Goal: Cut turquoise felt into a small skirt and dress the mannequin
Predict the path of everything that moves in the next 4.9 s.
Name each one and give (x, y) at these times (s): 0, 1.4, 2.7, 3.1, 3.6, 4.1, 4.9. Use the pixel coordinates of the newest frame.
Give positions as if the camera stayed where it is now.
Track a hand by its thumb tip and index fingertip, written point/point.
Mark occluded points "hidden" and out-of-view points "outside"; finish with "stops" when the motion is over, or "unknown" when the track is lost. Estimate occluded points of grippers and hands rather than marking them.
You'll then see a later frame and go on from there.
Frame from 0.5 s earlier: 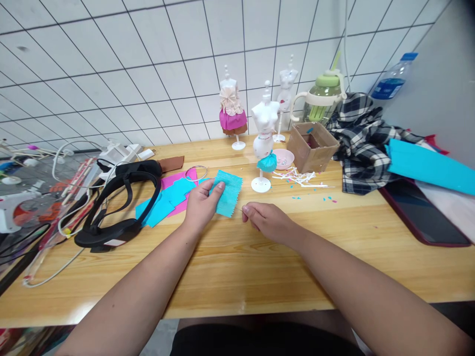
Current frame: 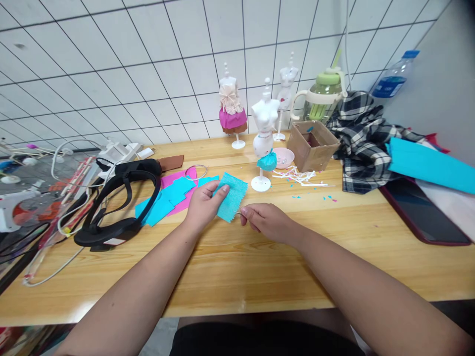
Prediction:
small thin pin: (240, 211) (239, 214) (245, 200) (246, 197) (242, 203) stops
left hand: (232, 186)/(232, 192) (233, 187)/(233, 191) (223, 185)/(226, 184) (222, 185)/(225, 185) (225, 184)/(227, 184) stops
right hand: (241, 210)/(244, 227) (240, 213)/(246, 229) (247, 198)/(246, 212) (250, 195)/(250, 211) (244, 202)/(247, 217) stops

